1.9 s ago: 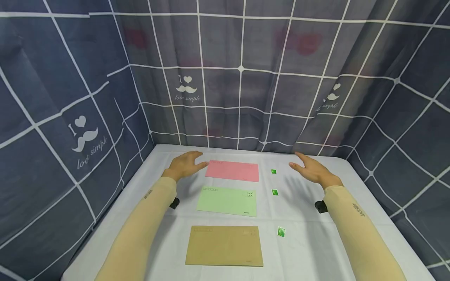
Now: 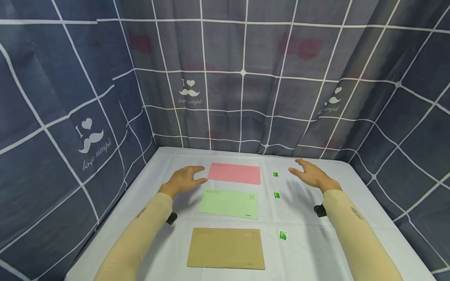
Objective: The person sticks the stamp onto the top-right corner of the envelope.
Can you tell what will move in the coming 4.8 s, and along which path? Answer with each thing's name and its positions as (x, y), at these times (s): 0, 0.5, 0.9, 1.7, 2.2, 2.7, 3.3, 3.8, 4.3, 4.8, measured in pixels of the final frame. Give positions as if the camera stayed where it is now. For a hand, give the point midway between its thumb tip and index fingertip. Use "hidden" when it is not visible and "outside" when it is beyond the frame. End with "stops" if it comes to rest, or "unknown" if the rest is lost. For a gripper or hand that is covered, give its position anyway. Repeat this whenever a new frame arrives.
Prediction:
left hand: (204, 175) (205, 182) (204, 187) (206, 198) (209, 204) (209, 209) (210, 217) (210, 222) (211, 229) (211, 232)
right hand: (293, 165) (293, 166) (293, 166) (290, 166) (290, 167) (288, 168) (287, 171) (288, 176) stops

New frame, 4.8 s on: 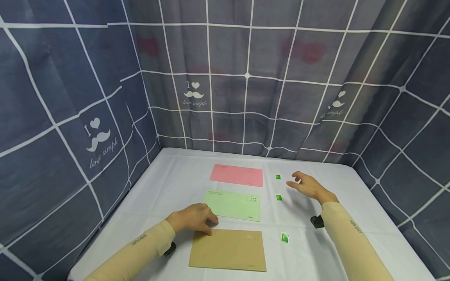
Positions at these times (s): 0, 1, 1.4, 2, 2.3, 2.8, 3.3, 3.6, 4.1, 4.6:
right hand: (289, 181) (289, 185) (288, 186) (287, 191) (287, 193) (287, 197) (286, 200) (285, 203) (284, 206) (282, 210)

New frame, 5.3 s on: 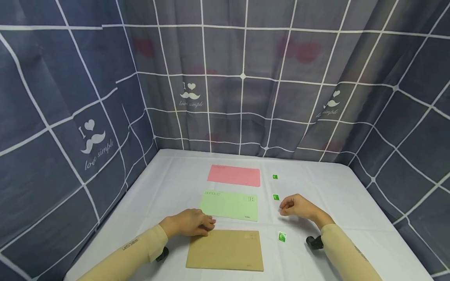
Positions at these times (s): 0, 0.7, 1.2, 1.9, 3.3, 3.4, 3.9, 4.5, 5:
green postage stamp with white border: (282, 237) (282, 237) (282, 237) (282, 236) (282, 235) (282, 234) (279, 232) (276, 228) (271, 219)
right hand: (280, 214) (279, 223) (280, 228) (281, 232) (281, 234) (281, 233) (277, 231) (274, 227) (270, 217)

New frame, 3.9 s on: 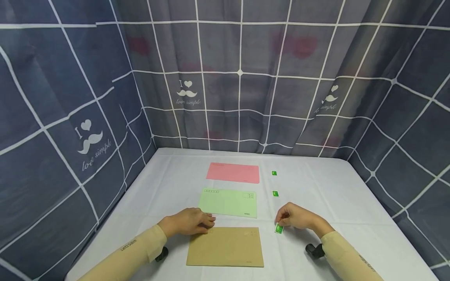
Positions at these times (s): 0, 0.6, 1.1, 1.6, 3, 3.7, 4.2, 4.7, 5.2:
green postage stamp with white border: (279, 229) (275, 225) (270, 216) (265, 215) (253, 225) (250, 228) stops
right hand: (277, 228) (274, 223) (269, 214) (263, 213) (251, 223) (248, 226) stops

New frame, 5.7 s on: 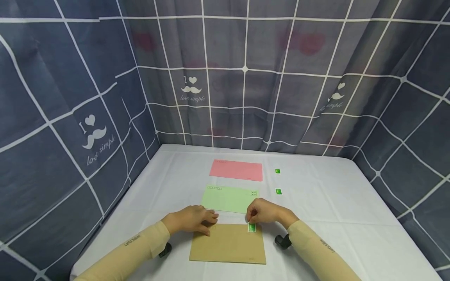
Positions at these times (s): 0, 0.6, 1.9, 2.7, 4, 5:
right hand: (248, 226) (248, 227) (247, 228) (248, 223) (252, 240) (252, 241)

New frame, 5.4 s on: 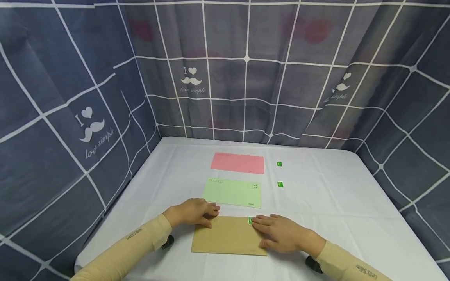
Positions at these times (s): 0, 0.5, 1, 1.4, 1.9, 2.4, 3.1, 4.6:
left hand: (213, 223) (213, 223) (216, 216) (214, 197) (214, 187) (213, 194) (211, 198) (209, 204)
right hand: (254, 236) (264, 211) (277, 195) (289, 186) (291, 181) (286, 182) (282, 182) (281, 187)

